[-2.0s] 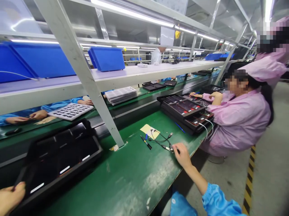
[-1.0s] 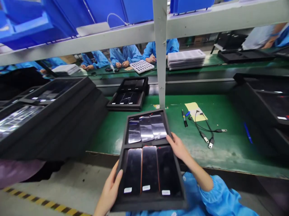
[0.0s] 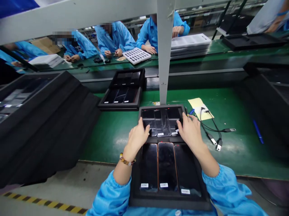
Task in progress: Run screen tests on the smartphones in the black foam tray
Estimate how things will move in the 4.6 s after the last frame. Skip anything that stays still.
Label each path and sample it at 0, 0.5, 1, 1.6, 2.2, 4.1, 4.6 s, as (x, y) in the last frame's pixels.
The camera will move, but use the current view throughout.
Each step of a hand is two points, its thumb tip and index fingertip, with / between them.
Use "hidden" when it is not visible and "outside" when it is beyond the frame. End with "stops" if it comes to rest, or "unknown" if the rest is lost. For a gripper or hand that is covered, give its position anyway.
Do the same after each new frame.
black foam tray of smartphones: (166, 155) (168, 155) (168, 156) (166, 155) (165, 155) (162, 150) (161, 154)
blue pen: (258, 131) (258, 131) (258, 131) (258, 131) (258, 131) (196, 134) (193, 138)
dark smartphone with one white label: (148, 121) (149, 122) (145, 130) (146, 130) (141, 131) stops
dark smartphone with two white labels: (175, 120) (174, 122) (177, 129) (178, 126) stops
dark smartphone with one white label: (162, 122) (162, 122) (162, 122) (160, 122) (160, 127) (155, 127) (155, 127)
left hand: (114, 128)/(108, 119) (115, 125)/(110, 120) (109, 131)/(106, 126) (105, 125)/(105, 124) (103, 126)/(104, 125) (116, 116)/(115, 118) (118, 114)/(115, 118)
right hand: (144, 125)/(148, 117) (146, 123)/(148, 116) (151, 130)/(152, 123) (116, 124)/(125, 114) (120, 130)/(129, 119) (173, 136)/(167, 133) (162, 132)/(158, 130)

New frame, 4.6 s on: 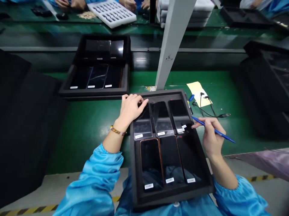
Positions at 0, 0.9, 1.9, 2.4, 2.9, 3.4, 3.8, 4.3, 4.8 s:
black foam tray of smartphones: (168, 147) (155, 139) (159, 142) (161, 144) (163, 145) (164, 146) (162, 142) stops
blue pen: (214, 130) (152, 133) (162, 132) (183, 136) (185, 136) (193, 137) (188, 206) (174, 211) (194, 214)
right hand: (173, 123)/(167, 122) (111, 135)/(118, 144) (120, 130)/(126, 137) (137, 132)/(144, 142) (138, 132)/(145, 142) (144, 131)/(154, 141) (141, 190)/(147, 199) (131, 197)/(136, 210) (146, 195)/(154, 211)

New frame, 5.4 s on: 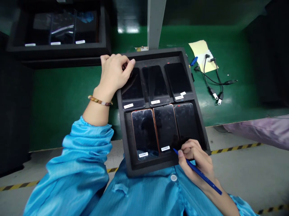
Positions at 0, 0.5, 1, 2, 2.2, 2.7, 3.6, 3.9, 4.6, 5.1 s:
black foam tray of smartphones: (162, 110) (164, 111) (167, 111) (165, 111) (166, 111) (166, 113) (170, 116) (170, 116) (185, 117) (185, 117)
blue pen: (198, 172) (207, 174) (218, 176) (201, 171) (201, 171) (228, 169) (234, 173) (235, 174) (217, 94) (217, 94)
dark smartphone with one white label: (133, 90) (133, 90) (133, 90) (133, 90) (133, 90) (133, 90) (133, 90) (133, 90) (149, 90) (148, 85)
dark smartphone with one white label: (156, 85) (156, 85) (156, 85) (156, 85) (156, 85) (156, 85) (156, 85) (156, 85) (156, 85) (165, 87)
left hand: (101, 62)/(96, 71) (100, 62)/(94, 72) (99, 63)/(95, 71) (99, 63)/(95, 72) (99, 63)/(95, 72) (99, 64)/(96, 71) (99, 64)/(95, 71) (99, 64)/(94, 71) (109, 81)/(105, 72) (107, 82)/(102, 78)
right hand: (148, 156)/(157, 169) (155, 155)/(166, 169) (160, 157)/(172, 169) (151, 155)/(160, 167) (151, 155)/(160, 165) (167, 152)/(181, 167) (174, 151)/(186, 166) (175, 151)/(188, 167) (161, 99)/(156, 91) (114, 85)/(125, 79)

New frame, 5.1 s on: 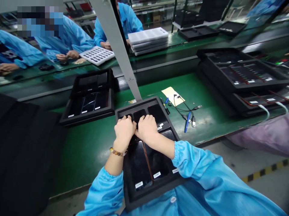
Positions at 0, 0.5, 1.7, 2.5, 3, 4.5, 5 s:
dark smartphone with one white label: (128, 120) (128, 125) (121, 120) stops
dark smartphone with one white label: (141, 118) (141, 120) (133, 115) stops
left hand: (99, 125)/(96, 123) (92, 127)/(92, 121) (83, 129)/(87, 123) (82, 132)/(88, 129) (74, 132)/(84, 133) (78, 137)/(86, 132) (85, 125)/(87, 119)
right hand: (103, 127)/(111, 120) (105, 129)/(109, 122) (113, 120)/(108, 116) (112, 122)/(109, 123) (111, 124)/(107, 125) (114, 123)/(109, 123) (102, 117)/(97, 116)

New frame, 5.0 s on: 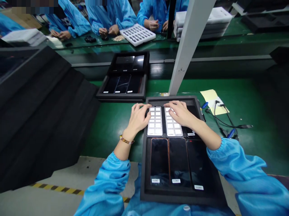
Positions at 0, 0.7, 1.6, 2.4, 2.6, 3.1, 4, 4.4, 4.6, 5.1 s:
left hand: (116, 115)/(119, 110) (118, 135)/(120, 127) (119, 146)/(126, 140) (123, 128)/(130, 121) (124, 122)/(130, 116) (117, 115)/(122, 111) (121, 115)/(127, 110) (120, 117)/(124, 112) (119, 120)/(125, 114) (117, 143)/(125, 134)
right hand: (137, 113)/(130, 109) (142, 133)/(132, 128) (159, 145)/(149, 140) (151, 121)/(144, 117) (149, 117)/(143, 113) (138, 114)/(132, 111) (154, 129)/(145, 124) (143, 114)/(136, 110) (144, 117)/(137, 114) (151, 140)/(140, 134)

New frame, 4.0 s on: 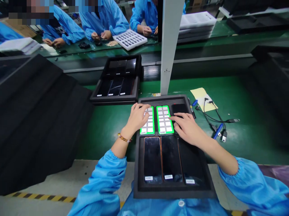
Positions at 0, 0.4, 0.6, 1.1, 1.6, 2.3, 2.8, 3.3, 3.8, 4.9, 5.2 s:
left hand: (113, 115)/(118, 110) (111, 117)/(116, 112) (111, 120)/(116, 114) (109, 141)/(116, 133) (104, 138)/(111, 132) (105, 133)/(110, 127) (113, 131)/(119, 125) (108, 132)/(114, 126) (116, 129)/(121, 122) (114, 126)/(118, 119) (107, 124)/(112, 118)
right hand: (143, 126)/(136, 122) (133, 112)/(128, 109) (134, 116)/(128, 113) (140, 137)/(130, 132) (137, 136)/(126, 132) (137, 130)/(127, 126) (143, 129)/(134, 125) (141, 133)/(130, 128) (136, 126)/(128, 123) (130, 123)/(123, 120) (141, 120)/(134, 116)

